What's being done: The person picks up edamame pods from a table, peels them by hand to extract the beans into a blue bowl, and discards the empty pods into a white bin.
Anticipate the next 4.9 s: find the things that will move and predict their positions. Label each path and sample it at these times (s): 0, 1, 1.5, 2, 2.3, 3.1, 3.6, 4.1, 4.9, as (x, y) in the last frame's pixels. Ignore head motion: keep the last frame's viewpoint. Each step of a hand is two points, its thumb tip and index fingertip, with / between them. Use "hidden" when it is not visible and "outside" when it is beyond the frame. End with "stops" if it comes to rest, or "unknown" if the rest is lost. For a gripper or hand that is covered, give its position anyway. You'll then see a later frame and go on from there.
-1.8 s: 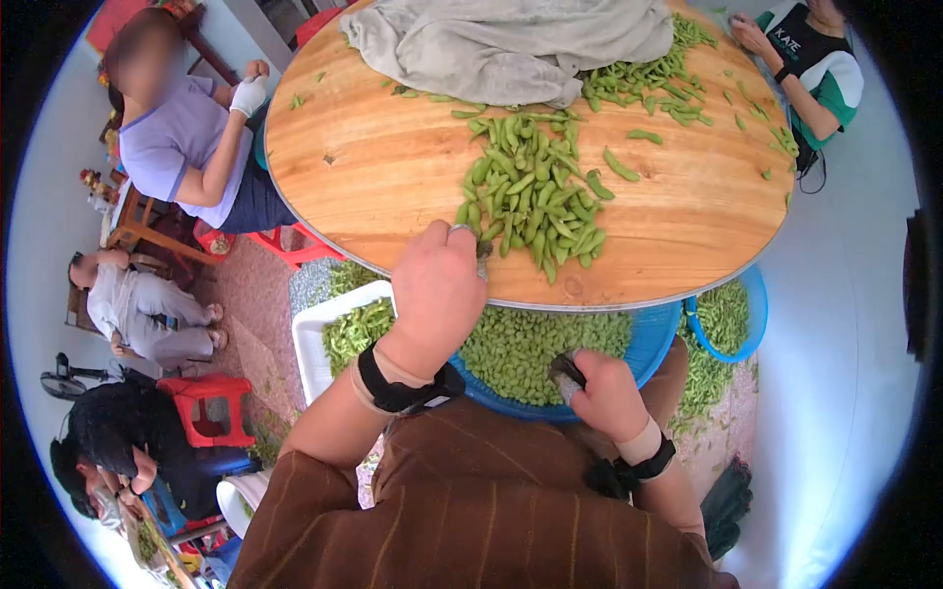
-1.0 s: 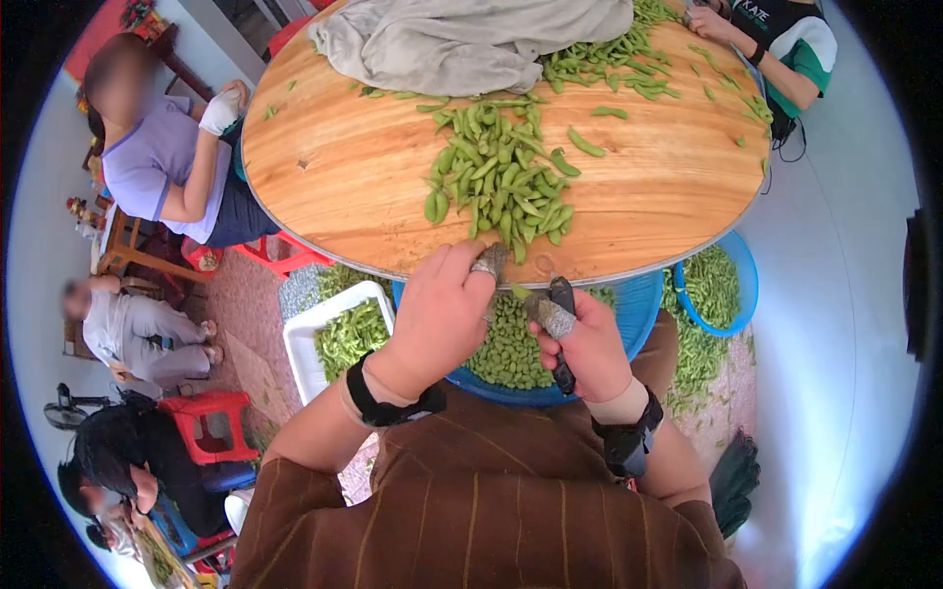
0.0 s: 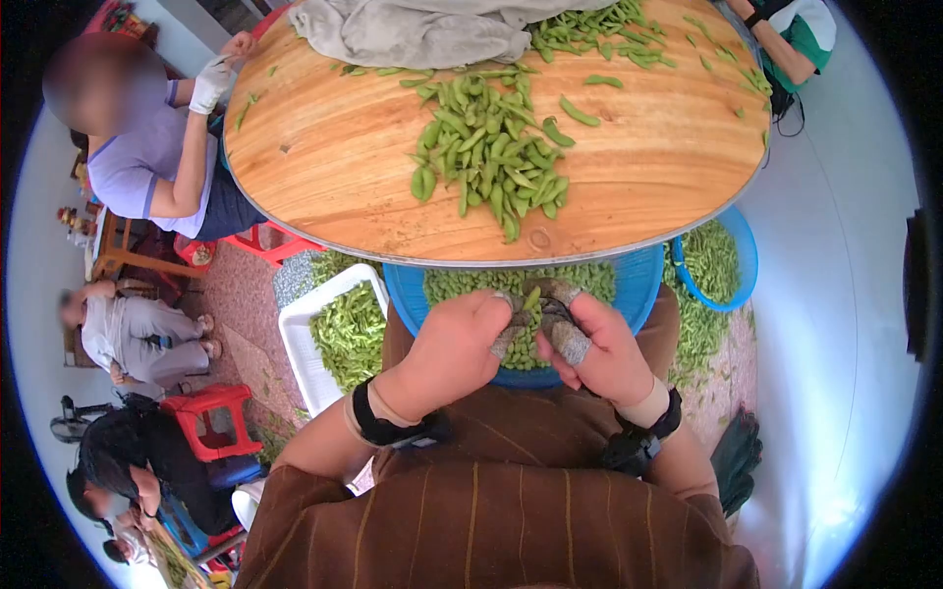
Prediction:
small black-handled knife: (558, 320) (557, 321) (541, 335) (544, 332) (542, 319) (543, 328) (548, 317) (555, 317) (569, 320)
green edamame pod: (532, 300) (525, 324) (507, 341) (517, 361) hidden hidden hidden hidden hidden
green edamame pod: hidden hidden hidden hidden hidden (517, 314) (519, 296) (523, 301) (531, 333)
left hand: (502, 324)/(509, 311) (502, 337)/(501, 347) (481, 351)/(481, 347) (503, 375)/(508, 373) (393, 356)/(386, 358) (499, 322)/(499, 317) (482, 326)/(506, 316) (494, 309)/(505, 300) (514, 338)/(527, 345)
right hand: (551, 332)/(537, 307) (538, 332)/(537, 322) (530, 348)/(547, 339) (523, 361)/(531, 355) (535, 336)/(542, 318) (533, 332)/(534, 308) (538, 345)/(524, 318) (544, 326)/(532, 322) (549, 331)/(547, 329)

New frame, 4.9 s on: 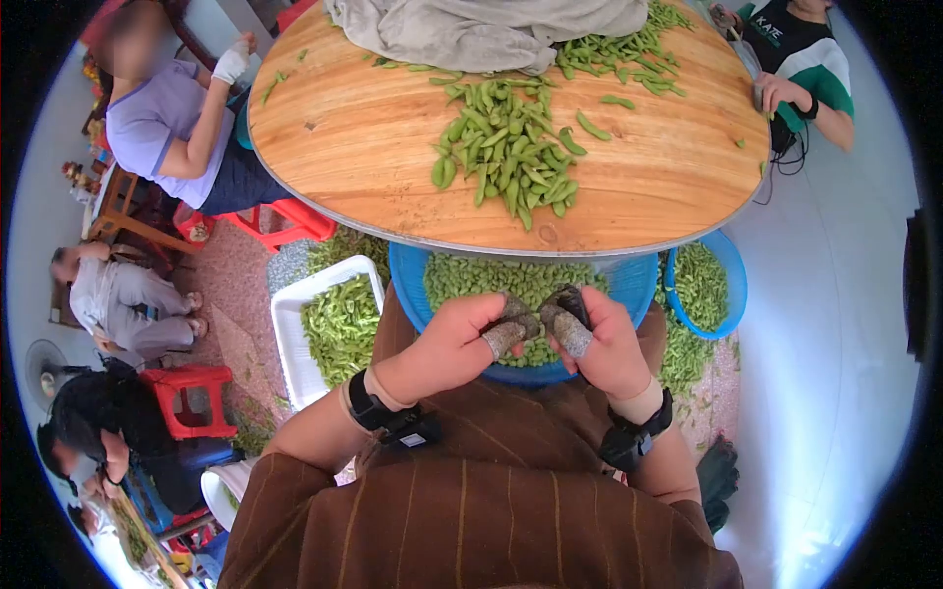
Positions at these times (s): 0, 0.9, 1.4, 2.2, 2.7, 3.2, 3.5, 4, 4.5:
small black-handled knife: (572, 309) (580, 357) (690, 320) (599, 287) (578, 283) (549, 289) (551, 299) (572, 306) (551, 300)
plump green edamame pod: (442, 172) (442, 172) (438, 167) (562, 268) (549, 269) (525, 281) (524, 297) (539, 296) (513, 309)
left hand: (520, 319)/(530, 329) (521, 332)/(513, 327) (430, 186)/(424, 166) (558, 271)/(567, 242) (533, 278)/(545, 264) (496, 284)/(503, 268) (517, 314)/(508, 301) (518, 309)/(519, 311) (492, 316)/(488, 311)
right hand: (552, 317)/(549, 316) (560, 322)/(550, 327) (670, 327)/(671, 324) (571, 302)/(583, 284) (562, 308)/(560, 280) (540, 302)/(527, 292) (549, 313)/(533, 309) (560, 317)/(551, 316) (545, 315)/(557, 299)

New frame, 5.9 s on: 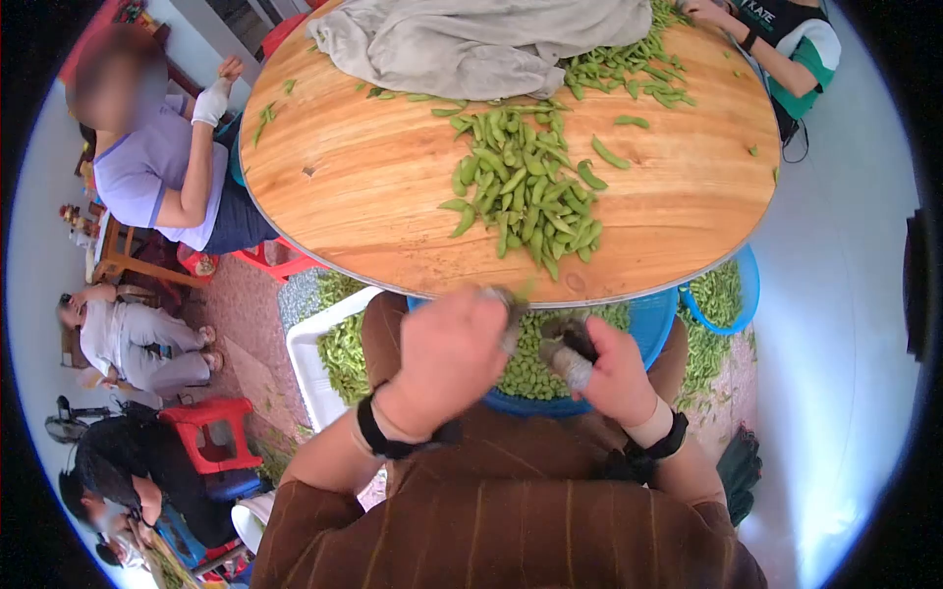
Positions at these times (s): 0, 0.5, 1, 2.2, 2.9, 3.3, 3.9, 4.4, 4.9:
small black-handled knife: (576, 342) (589, 329) (581, 341) (567, 345) (558, 353) (580, 349) (591, 344) (584, 361) (573, 361)
green edamame pod: (523, 293) (558, 328) (554, 326) (549, 353) hidden hidden hidden hidden hidden
curved green edamame pod: (463, 222) (463, 222) (463, 222) (463, 222) (463, 222) (506, 278) (555, 331) (554, 348) (411, 404)
left hand: (496, 317)/(485, 300) (540, 362)/(549, 349) (518, 354)/(527, 344) (518, 377)/(539, 382) (436, 266)/(436, 244) (471, 299)/(479, 272) (522, 348)/(540, 331) (526, 340)/(538, 344) (414, 397)/(403, 397)
right hand: (552, 355)/(562, 349) (570, 349)/(568, 340) (574, 354)/(560, 341) (562, 365)/(575, 346) (559, 367)/(569, 355) (572, 366)/(567, 338) (583, 368)/(571, 349) (568, 365)/(561, 333) (562, 376)/(566, 363)

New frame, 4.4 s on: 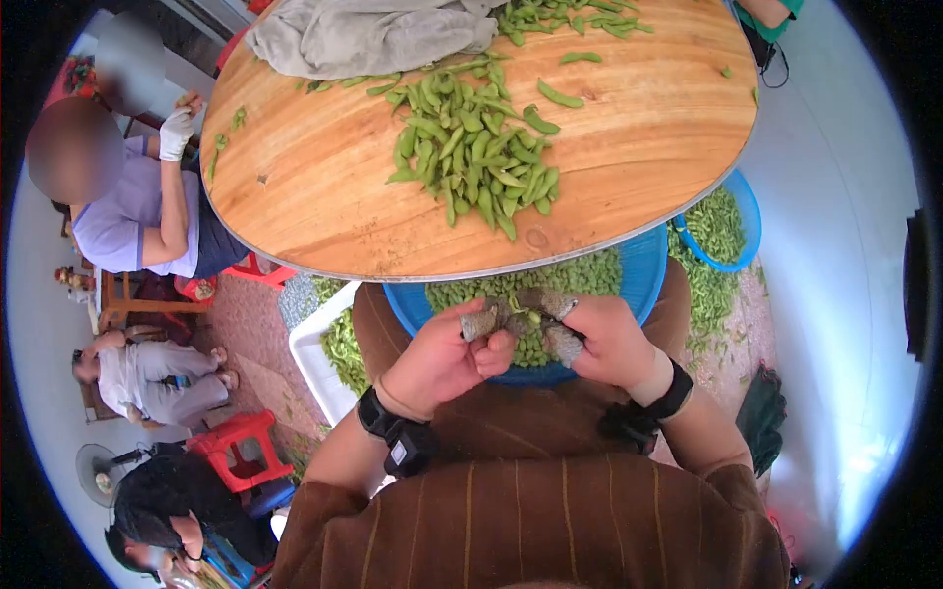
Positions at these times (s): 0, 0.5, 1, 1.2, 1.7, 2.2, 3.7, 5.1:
small black-handled knife: (560, 324) (554, 324) (548, 328) (550, 321) (545, 312) (549, 307) (550, 316) (572, 320)
curved green edamame pod: (526, 314) (398, 391) hidden hidden hidden hidden hidden hidden
green edamame pod: hidden hidden (398, 169) (389, 195) (510, 302) (510, 301) hidden hidden
left hand: (490, 310)/(506, 313) (399, 384)/(390, 385) (382, 203)/(387, 183) (377, 212)/(381, 184) (480, 328)/(478, 299) (485, 318)/(483, 285) (355, 389)/(351, 381) (510, 326)/(509, 320)
right hand: (544, 331)/(528, 298) (544, 342)/(547, 328) (541, 345)/(549, 332) (539, 338)/(536, 319) (535, 337)/(529, 315) (543, 330)/(526, 325) (552, 322)/(551, 308) (556, 329)/(553, 304)

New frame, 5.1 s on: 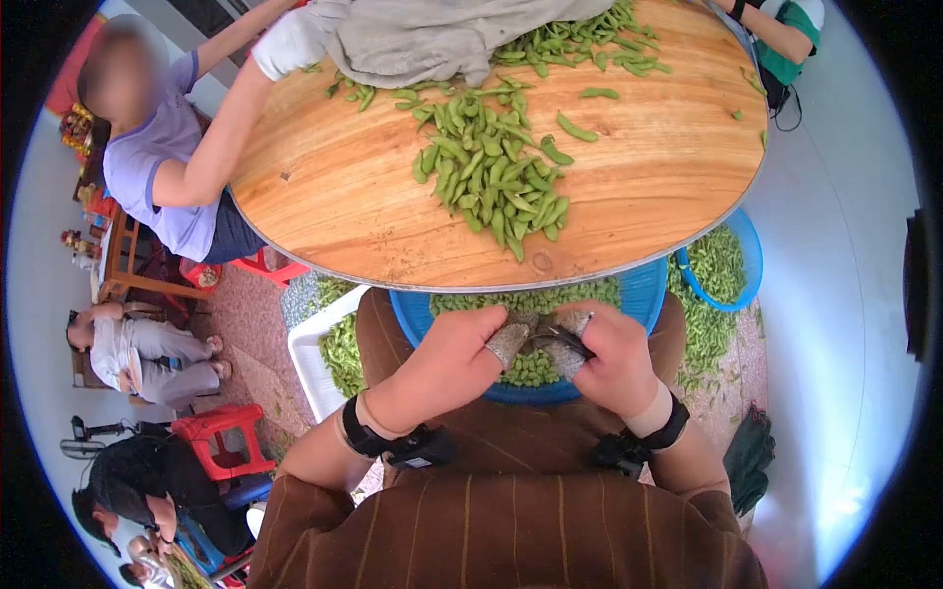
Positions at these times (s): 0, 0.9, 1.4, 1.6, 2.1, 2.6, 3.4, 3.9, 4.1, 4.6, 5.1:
small black-handled knife: (569, 340) (570, 332) (562, 363) (552, 325) (566, 372) (586, 366) (571, 329) (598, 354) (575, 331) (587, 152) (637, 207)
green edamame pod: (536, 330) (541, 325) (526, 317) (520, 320) (530, 322) (528, 321) (538, 331) (549, 322) (553, 318) (342, 371) hidden
dark green edamame pod: (556, 152) (556, 152) (556, 152) (556, 152) (556, 152) (556, 152) (556, 152) (556, 152) (556, 152) (556, 152) (596, 212)
left hand: (510, 341)/(509, 336) (527, 344)/(532, 338) (501, 321)/(500, 323) (506, 354)/(495, 349) (504, 347)/(503, 338) (504, 341)/(520, 336) (533, 329)/(546, 326) (522, 348)/(536, 308) (533, 334)/(541, 317) (330, 377)/(341, 360) (423, 341)/(448, 315)
right hand: (553, 347)/(552, 324) (562, 348)/(540, 330) (542, 335)/(526, 326) (541, 341)/(529, 329) (547, 340)/(530, 317) (572, 329)/(554, 309) (561, 342)/(551, 328) (589, 321)/(578, 303) (566, 342)/(554, 325) (579, 170)/(586, 152) (615, 222)/(615, 217)

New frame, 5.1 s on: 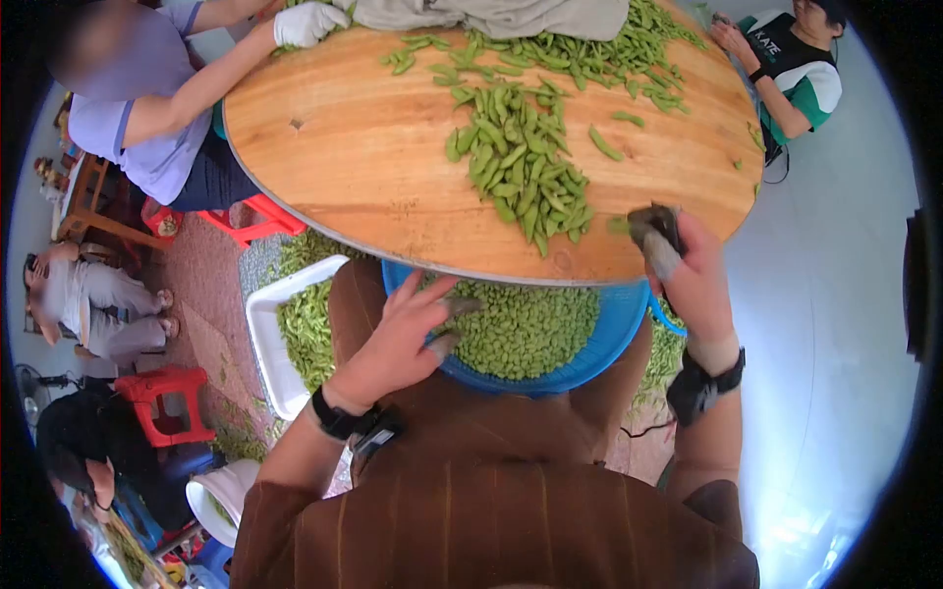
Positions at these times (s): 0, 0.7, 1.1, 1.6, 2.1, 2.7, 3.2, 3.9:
small black-handled knife: (665, 230) (587, 332) (576, 332) (571, 325) (591, 363) (581, 365) (553, 335) (554, 333)
dark green edamame pod: (622, 225) (545, 352) (543, 312) (541, 306) (556, 328) (546, 322) (532, 338) (529, 326)
left hand: (430, 323)/(462, 299) (530, 332)/(536, 355) (527, 326)/(534, 315) (520, 328)/(517, 312) (538, 339)/(547, 328) (530, 328)/(529, 336) (518, 356)/(519, 353) (509, 342)/(514, 324)
right hand: (645, 238)/(642, 234) (568, 351)/(561, 331) (567, 346)/(554, 322) (566, 338)/(553, 319) (581, 344)/(559, 332) (566, 343)/(552, 337) (548, 347)/(556, 328) (543, 353)/(551, 331)

